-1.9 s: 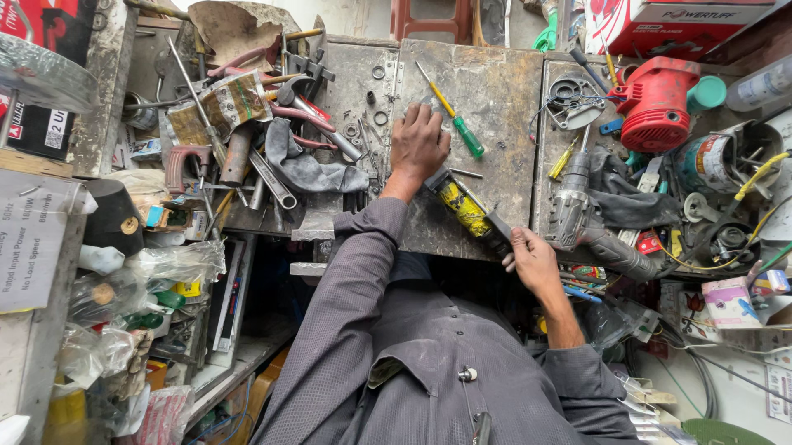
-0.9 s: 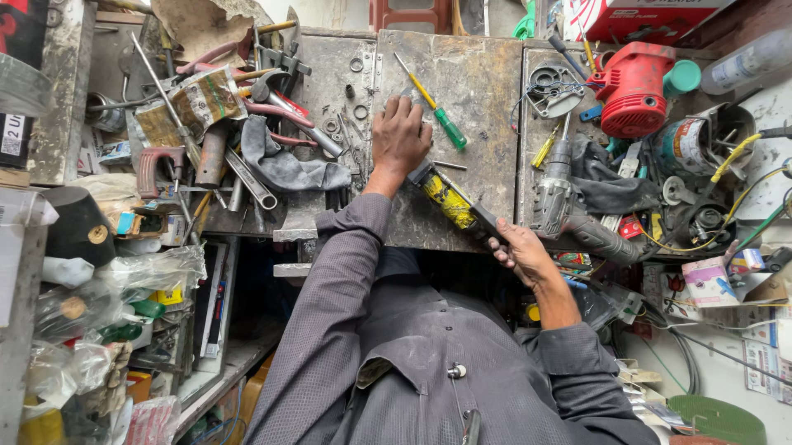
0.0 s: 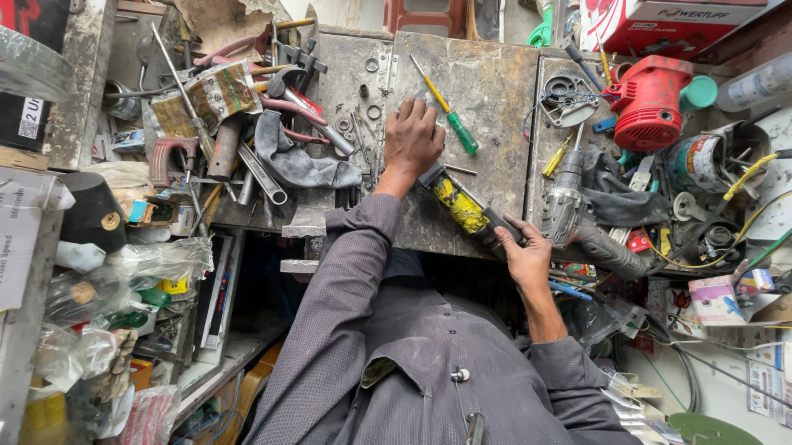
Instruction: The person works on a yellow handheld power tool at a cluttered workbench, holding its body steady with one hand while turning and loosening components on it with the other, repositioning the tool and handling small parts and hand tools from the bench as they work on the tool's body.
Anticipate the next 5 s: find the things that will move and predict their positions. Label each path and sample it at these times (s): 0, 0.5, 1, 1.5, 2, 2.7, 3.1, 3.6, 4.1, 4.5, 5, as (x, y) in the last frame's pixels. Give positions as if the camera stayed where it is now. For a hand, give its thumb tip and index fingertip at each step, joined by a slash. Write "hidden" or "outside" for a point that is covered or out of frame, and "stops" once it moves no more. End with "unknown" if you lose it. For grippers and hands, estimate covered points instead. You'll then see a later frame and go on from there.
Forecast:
right hand: (497, 230)/(505, 217) (488, 237)/(504, 226) (501, 230)/(494, 228) (494, 227)/(505, 210) (498, 229)/(491, 235) (500, 227)/(499, 225) (497, 229)/(503, 216) (494, 232)/(499, 226) (495, 226)/(491, 232) (489, 226)/(501, 213) (501, 222)/(495, 232)

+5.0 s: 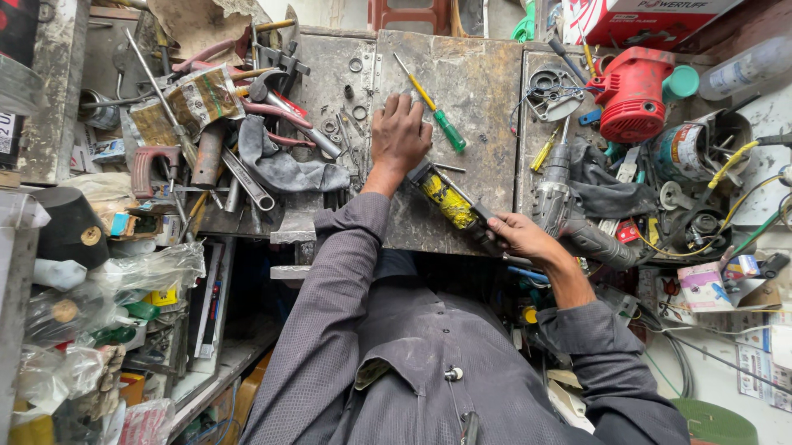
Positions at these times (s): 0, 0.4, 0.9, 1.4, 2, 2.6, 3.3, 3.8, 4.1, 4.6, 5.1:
right hand: (489, 221)/(484, 231) (489, 222)/(491, 210) (491, 208)/(495, 213) (479, 206)/(483, 226) (463, 211)/(485, 217) (466, 206)/(485, 225) (476, 203)/(481, 228) (464, 213)/(491, 220) (477, 204)/(481, 228) (468, 212)/(493, 218) (488, 209)/(480, 225)

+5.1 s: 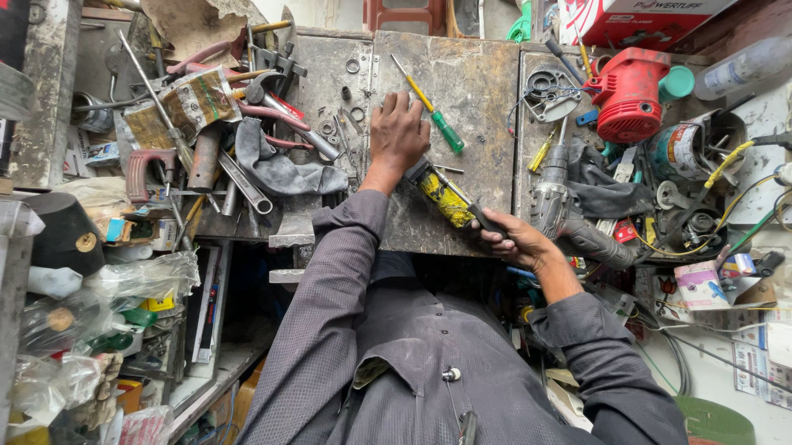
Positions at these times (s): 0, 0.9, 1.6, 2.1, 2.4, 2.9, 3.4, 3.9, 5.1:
right hand: (489, 212)/(481, 228) (492, 205)/(485, 223) (475, 219)/(491, 230) (473, 217)/(493, 228) (487, 207)/(482, 231) (473, 220)/(489, 230) (472, 222)/(485, 236) (481, 214)/(487, 237) (477, 223)/(496, 227)

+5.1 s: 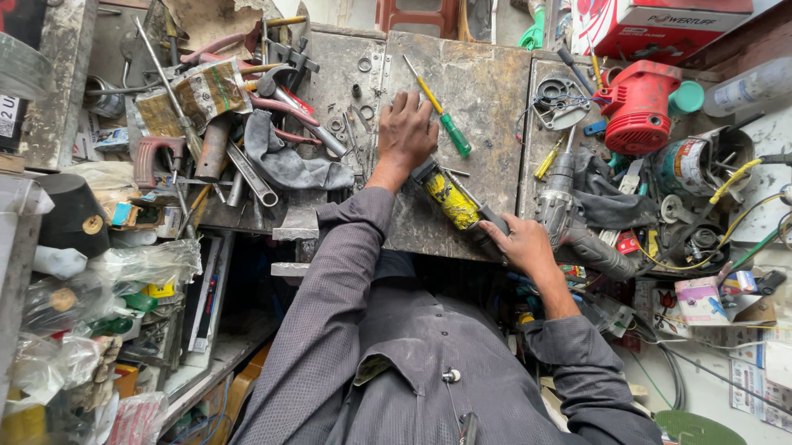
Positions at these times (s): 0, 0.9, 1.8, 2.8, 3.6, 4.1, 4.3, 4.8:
black-handled screwdriver: (480, 208) (444, 227) stops
right hand: (483, 225)/(501, 230) (449, 240)/(453, 243) (451, 238)/(452, 247) (441, 233)/(457, 238) (443, 232)/(457, 229) (471, 232)/(452, 235) (464, 235)/(449, 235) (461, 235)/(463, 222)

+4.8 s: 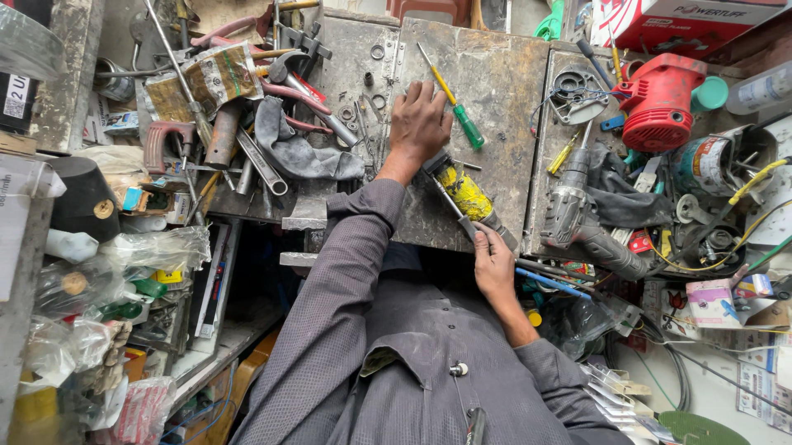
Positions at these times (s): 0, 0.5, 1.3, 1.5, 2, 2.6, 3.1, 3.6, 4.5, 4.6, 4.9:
black-handled screwdriver: (462, 218) (464, 221) (466, 244) (467, 245) (463, 250) (469, 239) stops
left hand: (446, 112)/(438, 106) (447, 112)/(440, 100) (473, 240)/(466, 244) (474, 242)/(468, 244) (476, 242)/(467, 245) (486, 234)/(474, 237) (481, 235)/(462, 244) (484, 233)/(471, 239) (468, 235)/(466, 236) (478, 243)/(473, 244) (477, 241)/(481, 238)
right hand: (476, 229)/(478, 217) (466, 238)/(479, 226) (492, 267)/(482, 266) (492, 263)/(474, 271) (475, 282)/(489, 269) (502, 258)/(474, 270) (493, 254)/(480, 263) (497, 259)/(477, 269) (490, 266)/(491, 260) (487, 270)/(493, 264) (498, 268)/(493, 268)

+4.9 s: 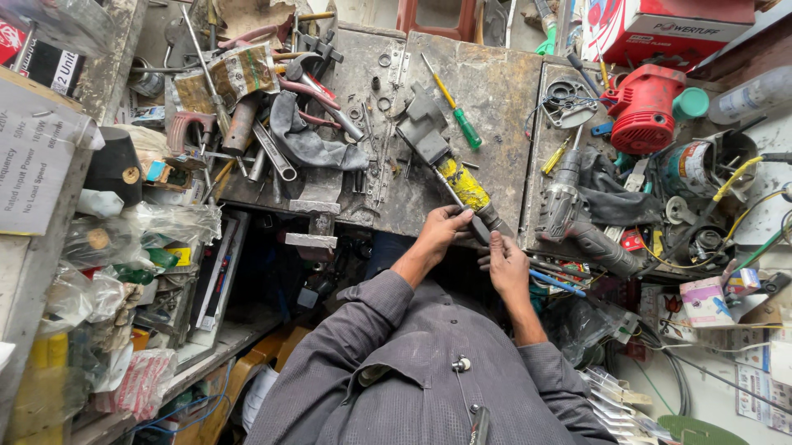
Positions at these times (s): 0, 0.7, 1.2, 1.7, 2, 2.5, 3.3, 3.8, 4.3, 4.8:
right hand: (489, 236)/(485, 239) (484, 237)/(483, 235) (484, 233)/(489, 229) (484, 232)/(498, 226) (491, 232)/(487, 233) (489, 235)/(498, 219) (482, 239)/(484, 231) (489, 224)/(475, 238) (468, 238)/(473, 237) (467, 235)/(479, 229)

